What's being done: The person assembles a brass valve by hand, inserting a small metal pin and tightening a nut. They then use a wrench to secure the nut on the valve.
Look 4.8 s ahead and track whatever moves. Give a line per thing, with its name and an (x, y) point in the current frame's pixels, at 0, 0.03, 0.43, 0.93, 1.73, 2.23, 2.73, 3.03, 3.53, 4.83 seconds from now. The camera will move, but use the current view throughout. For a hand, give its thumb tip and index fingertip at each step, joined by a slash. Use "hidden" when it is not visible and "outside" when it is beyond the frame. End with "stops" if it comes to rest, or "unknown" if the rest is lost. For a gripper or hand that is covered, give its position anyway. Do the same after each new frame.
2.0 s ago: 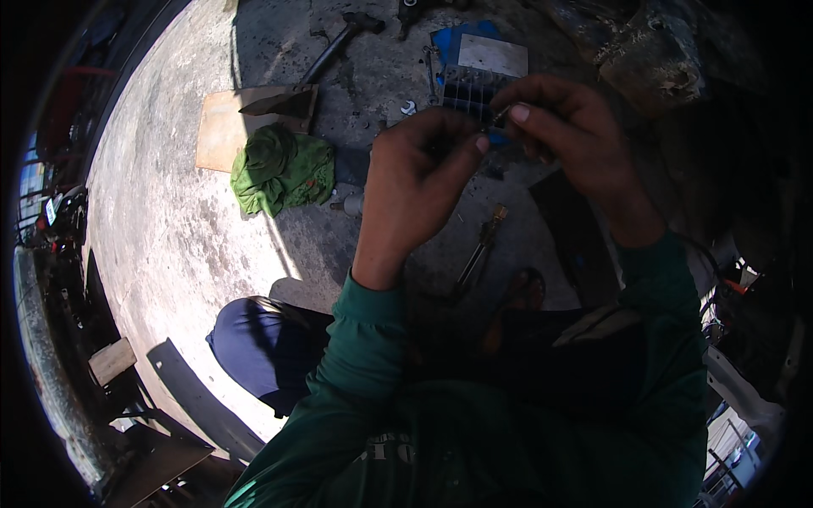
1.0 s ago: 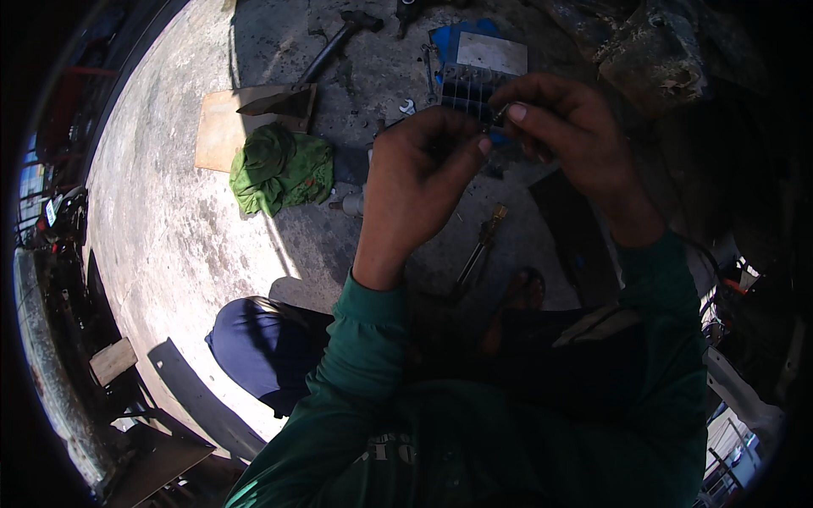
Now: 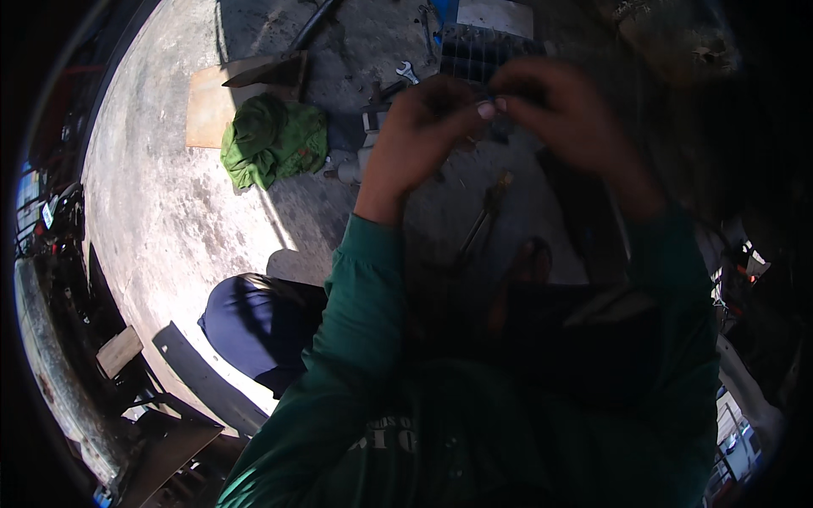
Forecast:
brass cutting torch with valve body: (485, 213) (485, 213) (483, 212) (489, 130) (473, 118) (477, 121) (477, 120) (474, 119) (476, 116) (461, 118)
left hand: (495, 130)/(481, 131) (499, 146)/(482, 149) (494, 221)/(484, 207) (515, 140)/(507, 113) (519, 122)/(501, 94) (526, 129)/(506, 97) (525, 128)/(507, 93) (522, 127)/(511, 92) (525, 129)/(514, 92) (520, 119)/(503, 85)
right hand: (505, 105)/(500, 89) (504, 105)/(498, 88) (505, 120)/(497, 101) (523, 98)/(512, 85) (523, 97)/(514, 79) (519, 98)/(517, 88) (517, 102)/(512, 96) (518, 101)/(510, 89) (516, 101)/(516, 90) (507, 98)/(506, 84)

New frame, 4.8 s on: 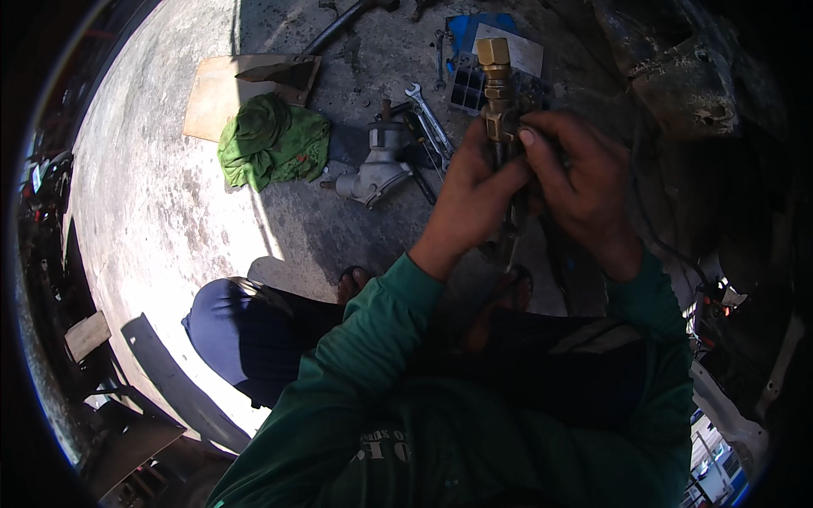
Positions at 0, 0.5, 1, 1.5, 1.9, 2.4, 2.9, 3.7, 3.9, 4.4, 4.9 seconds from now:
left hand: (533, 156)/(520, 121) (533, 156)/(524, 132) (532, 156)/(518, 129) (533, 155)/(520, 135) (531, 156)/(525, 139) stops

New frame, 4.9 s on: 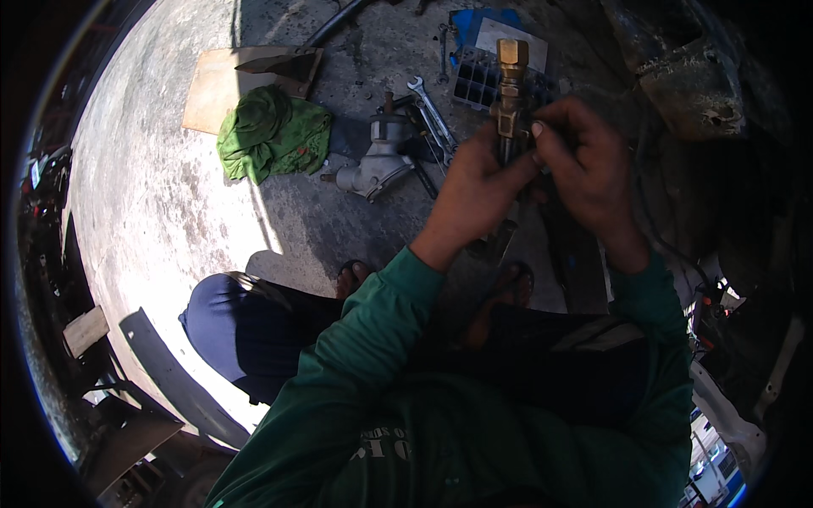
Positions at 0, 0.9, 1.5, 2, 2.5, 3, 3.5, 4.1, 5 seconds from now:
brass cutting torch with valve body: (507, 147) (507, 148) (512, 152) (509, 153) (507, 144) (494, 158) (490, 198) (488, 202) (486, 208)
left hand: (541, 153)/(530, 137) (541, 153)/(531, 138) (541, 154)/(540, 143) (540, 157)/(537, 143) (546, 160)/(531, 138) (529, 174)/(521, 162) (502, 208)/(491, 200) (487, 201)/(483, 193) (480, 36)/(484, 34)
right hand: (540, 128)/(540, 123) (540, 129)/(540, 122) (540, 135)/(538, 126) (538, 132)/(536, 128) (540, 133)/(542, 131) (551, 146)/(556, 142) (559, 180)/(562, 173) (510, 164)/(518, 157) (406, 295)/(420, 262)

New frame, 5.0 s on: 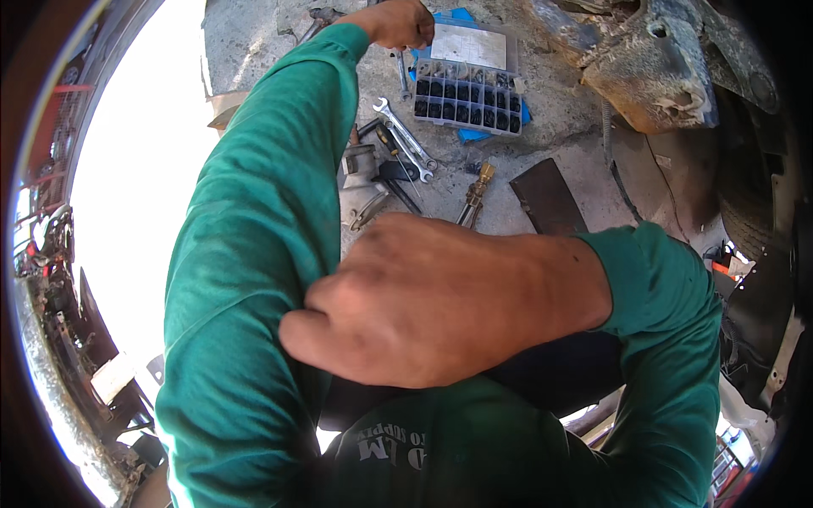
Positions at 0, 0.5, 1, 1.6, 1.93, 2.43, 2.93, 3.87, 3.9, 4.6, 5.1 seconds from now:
small metal valve pin: hidden hidden hidden (563, 278) (560, 275) (548, 249) (555, 245) (570, 204) stops
left hand: (413, 48)/(418, 43) (452, 61)/(457, 61) (417, 26)/(419, 23) (435, 49)/(435, 43) (439, 59)/(437, 57) (465, 96)/(466, 90) (443, 63)/(443, 55) (558, 198)/(567, 192) (560, 198)/(569, 192) (567, 191)/(570, 186) (566, 195)/(574, 180)
right hand: (348, 360)/(352, 333) (547, 334)/(552, 312) (558, 325)/(554, 306) (566, 314)/(563, 295) (559, 289)/(558, 269) (549, 263)/(541, 238) (555, 262)/(545, 231) (570, 221)/(569, 211) (571, 219)/(571, 210) (574, 212)/(579, 199) (577, 213)/(577, 201)

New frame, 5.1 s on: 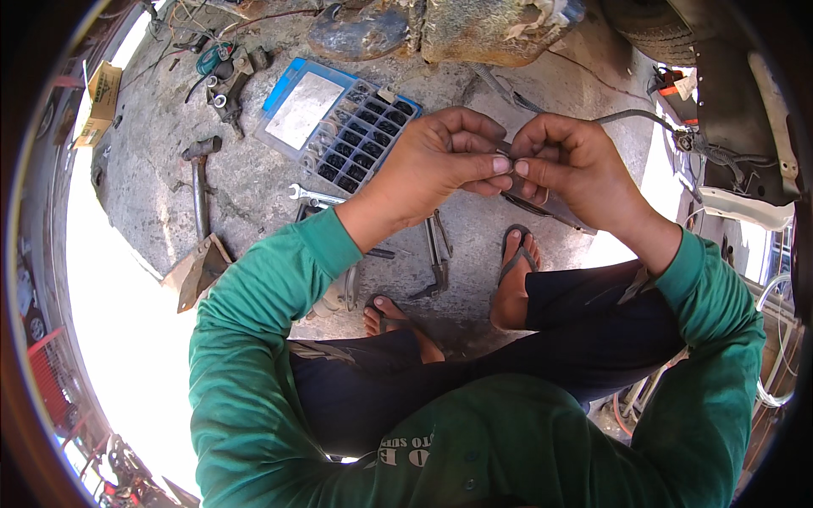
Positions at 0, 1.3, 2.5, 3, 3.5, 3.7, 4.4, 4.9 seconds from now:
small metal valve pin: (507, 156) (523, 156) (511, 155) (522, 168) (491, 169) (472, 168) (420, 218) (347, 221)
left hand: (499, 159)/(498, 138) (489, 147)/(492, 143) (509, 165)/(509, 148) (495, 155)/(493, 146) (478, 171)/(480, 160) (433, 150)/(436, 144) (261, 218)/(261, 210) (277, 150)/(268, 140)
right hand: (520, 167)/(512, 156) (535, 162)/(536, 148) (516, 173)/(512, 174) (528, 168)/(522, 162) (501, 167)/(501, 172) (480, 172)/(481, 174) (424, 219)/(419, 210) (350, 213)/(347, 206)

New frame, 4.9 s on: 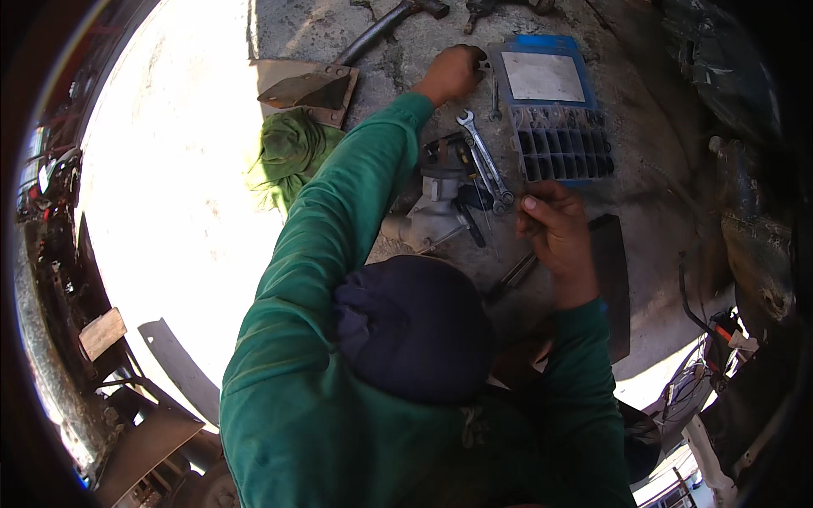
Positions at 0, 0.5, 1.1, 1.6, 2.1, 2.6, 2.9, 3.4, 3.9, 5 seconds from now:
small metal valve pin: (518, 198) (521, 200) (507, 181) (518, 176) (517, 179) (528, 207) (536, 203) (516, 177) (529, 185) (525, 195)
left hand: (486, 73)/(486, 59) (483, 59)/(478, 55) (504, 160)/(508, 156) (510, 164)/(518, 159) (505, 171)/(512, 162) (524, 197)/(532, 192) (528, 196)/(536, 190) (506, 167)/(510, 150) (515, 180)/(522, 162) (512, 194)/(519, 182)
right hand: (530, 197)/(529, 189) (527, 204)/(531, 198) (519, 191)/(522, 181) (553, 185)/(532, 179) (589, 220)/(584, 210) (607, 246)/(610, 244) (548, 216)/(551, 197) (540, 202)/(541, 186) (548, 196)/(546, 183) (539, 205)/(541, 197)

